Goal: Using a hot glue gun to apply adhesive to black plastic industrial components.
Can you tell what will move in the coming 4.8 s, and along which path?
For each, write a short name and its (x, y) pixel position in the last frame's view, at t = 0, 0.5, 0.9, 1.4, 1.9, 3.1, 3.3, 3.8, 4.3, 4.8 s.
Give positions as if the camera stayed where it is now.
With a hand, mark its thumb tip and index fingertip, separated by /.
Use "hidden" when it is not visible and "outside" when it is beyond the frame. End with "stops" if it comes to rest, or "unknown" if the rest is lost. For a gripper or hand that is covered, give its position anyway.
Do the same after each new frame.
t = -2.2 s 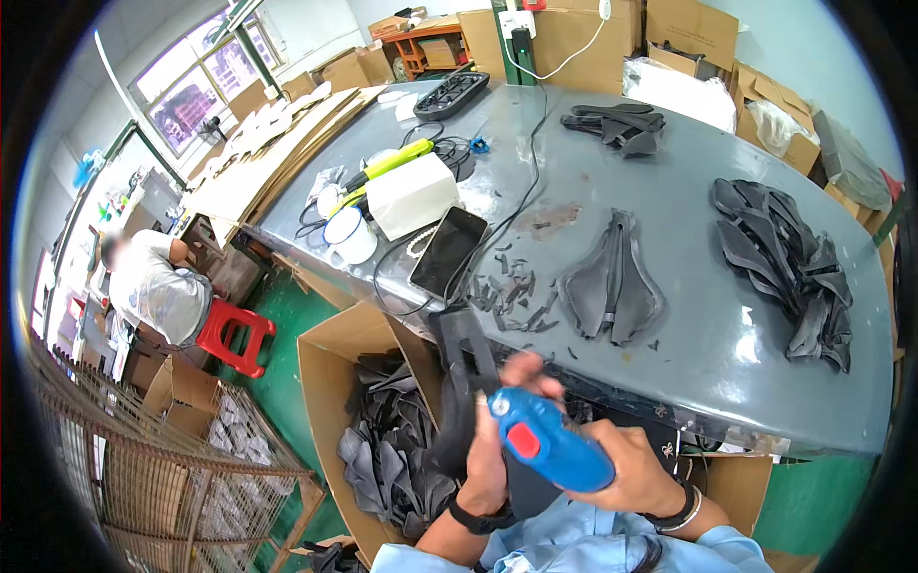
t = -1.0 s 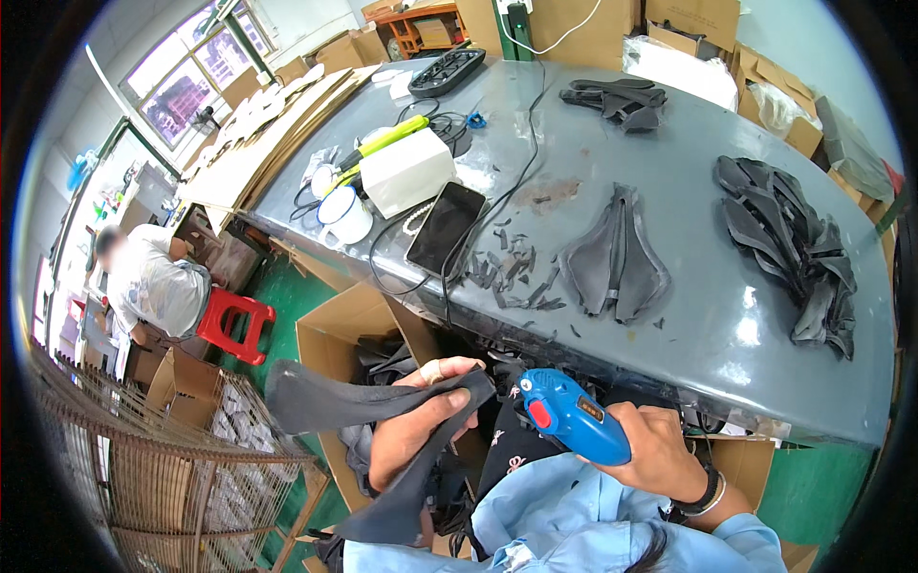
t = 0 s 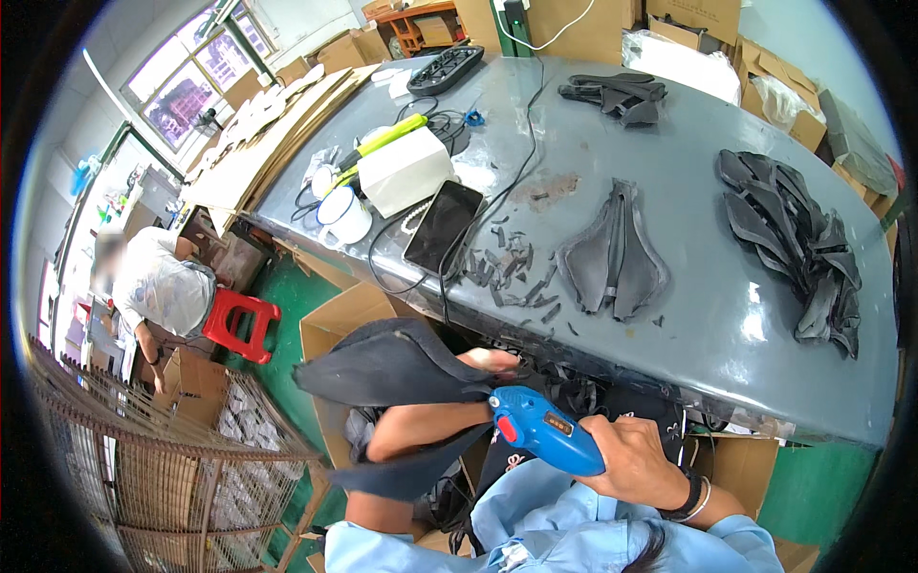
blue electric cutter with red button: (546, 428) (544, 422) (537, 426) (540, 424) (543, 426) (556, 406) (558, 407) (552, 413) (588, 391) (569, 405)
black saddle-shaped cover: (399, 384) (424, 397) (433, 421) (440, 422) (471, 475) (416, 386) (410, 363) (400, 363) (366, 433) hidden
left hand: (500, 401)/(509, 365) (410, 380)/(392, 349) (433, 400)/(413, 368) (465, 397)/(452, 369) (501, 449)/(521, 403) (412, 414)/(422, 378) (416, 394)/(426, 365) (460, 385)/(462, 364) (363, 431)/(367, 431) (517, 327)/(515, 317)
right hand: (573, 471)/(581, 433) (567, 461)/(577, 423) (546, 476)/(571, 436) (571, 462)/(578, 427) (568, 470)/(576, 428) (557, 453)/(590, 411) (572, 447)/(594, 412) (579, 448)/(589, 415) (587, 435)/(610, 399) (572, 447)/(598, 411)

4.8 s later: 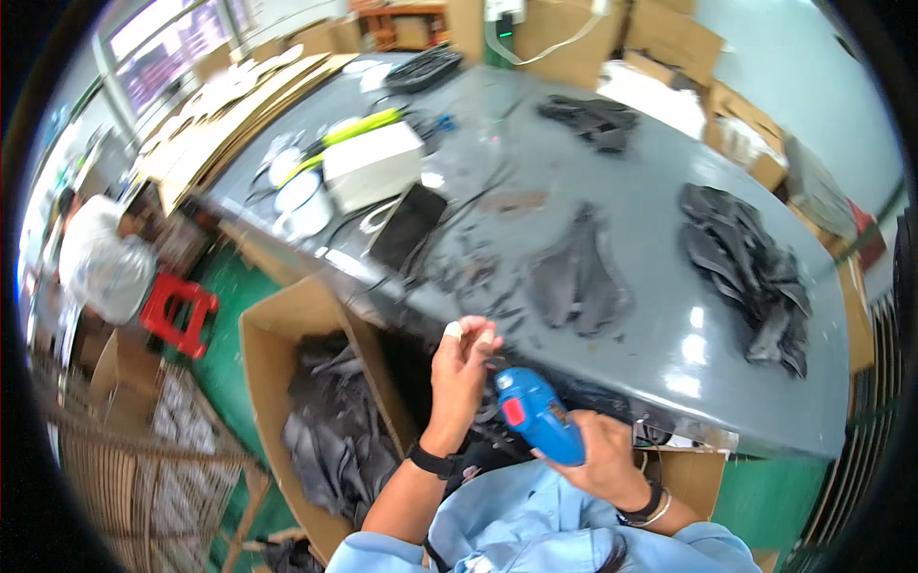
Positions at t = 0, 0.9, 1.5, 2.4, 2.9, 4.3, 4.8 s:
blue electric cutter with red button: (539, 415) (636, 340) (600, 379) (526, 435) (529, 432) (566, 354) (536, 406)
black saddle-shaped cover: (579, 276) (553, 360) (511, 391) (462, 362) (496, 357) (467, 456) (394, 431)
left hand: (488, 334)/(485, 323) (588, 413)/(603, 418) (469, 380)/(462, 359) (445, 408)/(415, 376) (467, 416)/(451, 384) (507, 425)/(508, 390) (387, 416)/(410, 354)
right hand: (541, 457)/(569, 422) (601, 381)/(642, 362) (573, 432)/(616, 394) (527, 483)/(560, 444) (529, 482)/(566, 440) (565, 415)/(597, 367) (524, 467)/(563, 411)

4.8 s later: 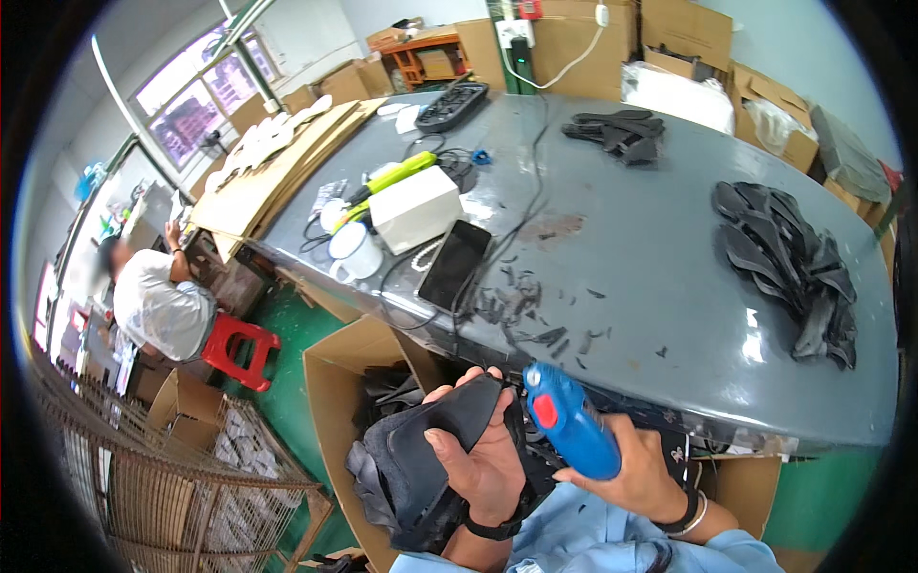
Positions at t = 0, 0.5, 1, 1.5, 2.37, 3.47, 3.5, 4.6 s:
blue electric cutter with red button: (569, 421) (551, 443) (560, 442) (566, 438) (566, 443) (558, 462) (559, 461) (572, 441)
black saddle-shaped cover: (433, 444) (423, 454) (409, 446) (400, 439) (421, 439) (474, 427) (472, 432) (433, 472)
left hand: (429, 433)/(449, 380) (419, 449)/(423, 395) (433, 430)/(446, 386) (452, 409)/(456, 377) (487, 411)/(474, 379) (554, 441)/(547, 408) (555, 446)/(549, 414) (484, 419)/(474, 384)
right hand: (559, 478)/(595, 424) (548, 495)/(584, 445) (561, 493)/(593, 445) (585, 477)/(601, 437) (574, 487)/(599, 447) (561, 522)/(585, 464) (562, 521)/(586, 463) (578, 490)/(605, 447)

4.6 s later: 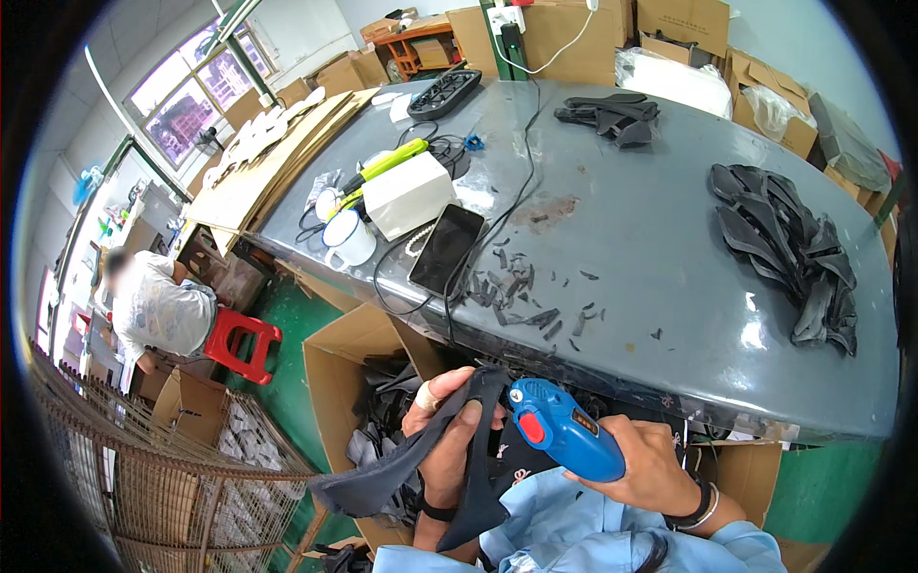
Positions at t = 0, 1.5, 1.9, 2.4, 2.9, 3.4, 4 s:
blue electric cutter with red button: (565, 428) (558, 429) (553, 431) (548, 430) (544, 439) (581, 375) (577, 410)
black saddle-shaped cover: (423, 458) (427, 388) (449, 404) (450, 423) (459, 420) (530, 468) (436, 398)
left hand: (473, 405)/(463, 369) (398, 375)/(388, 327) (434, 393)/(412, 360) (457, 406)/(437, 374) (489, 412)/(493, 387) (568, 462)/(575, 428) (437, 425)/(443, 382)
right hand: (572, 478)/(599, 434) (586, 465)/(596, 434) (575, 471)/(586, 433) (567, 472)/(580, 432) (570, 478)/(578, 438) (576, 438)/(595, 393) (579, 450)/(608, 413)

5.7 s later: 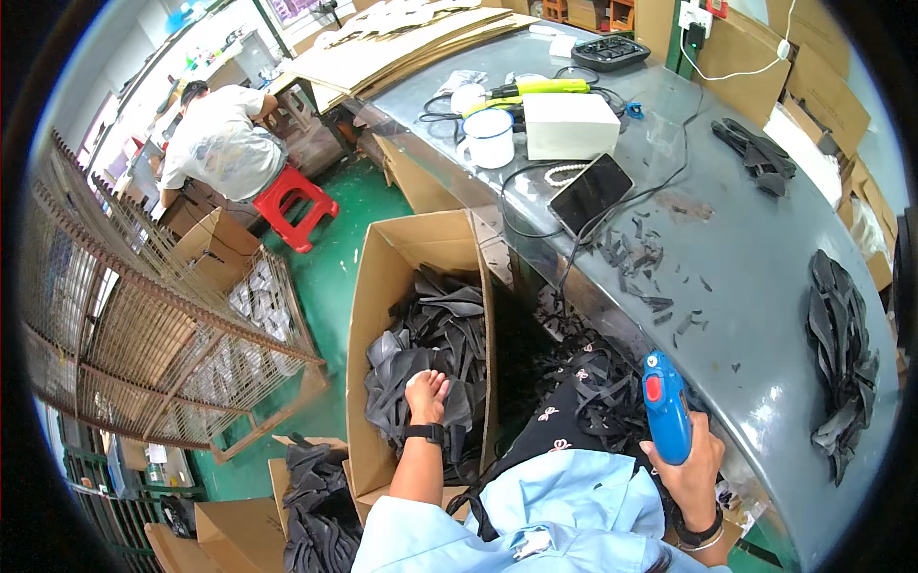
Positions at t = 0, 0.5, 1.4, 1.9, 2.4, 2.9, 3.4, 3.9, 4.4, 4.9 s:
blue electric cutter with red button: (666, 408) (752, 397) (731, 432) (757, 413) (817, 332) (788, 330) (813, 317) (828, 334) (768, 383) (764, 390)
small stack of black saddle-shaped covers: (756, 155) (756, 155) (758, 165) (808, 277) (816, 300) (808, 316) (850, 312) stops
black saddle-shaped cover: hidden hidden (755, 153) (778, 254) (768, 270) (773, 249) (760, 255) (784, 359) (816, 273) (782, 293)
left hand: (425, 370)/(429, 368) (725, 198)/(714, 201) (736, 159)/(730, 146) (758, 302)/(757, 287) (737, 309)/(760, 278) (772, 266)/(767, 233) (753, 318)/(752, 317) (782, 336)/(769, 339) (802, 319)/(794, 275) (757, 378)/(747, 303)
right hand: (647, 446)/(682, 421) (722, 428)/(742, 423) (722, 464)/(726, 453) (746, 441)/(744, 428) (816, 329)/(802, 319) (782, 324)/(775, 315) (807, 326)/(795, 311) (812, 368)/(817, 342) (737, 429)/(775, 406) (735, 441)/(774, 413)

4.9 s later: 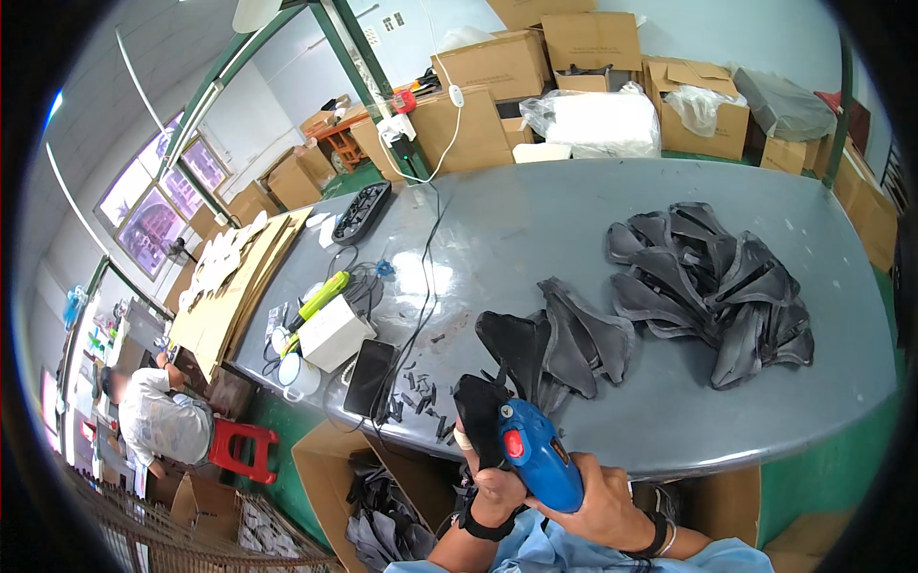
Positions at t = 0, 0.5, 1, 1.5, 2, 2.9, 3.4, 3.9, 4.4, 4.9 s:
blue electric cutter with red button: (539, 456) (619, 371) (646, 359) (569, 453) (554, 463) (562, 470) (556, 475) (552, 478) (546, 489) (561, 449)
black saddle-shaped cover: (498, 380) (535, 457) (553, 468) (443, 458) (432, 472) (414, 453) (410, 467) (394, 409) (450, 443) (452, 458)
left hand: (462, 483)/(485, 399) (493, 437)/(508, 427) (561, 484)/(591, 450) (433, 450)/(448, 387) (457, 456)/(460, 400) (449, 446)/(448, 396) (476, 445)/(468, 412) (492, 442)/(490, 417) (532, 455)/(535, 427) (533, 498)/(531, 471)
right hand: (528, 508)/(570, 463) (574, 448)/(613, 398) (613, 429)/(634, 381) (553, 509)/(592, 461) (547, 514)/(581, 466) (569, 512)/(592, 474) (566, 520)/(581, 477) (570, 518)/(585, 481) (555, 539)/(568, 491) (544, 513)/(575, 461)

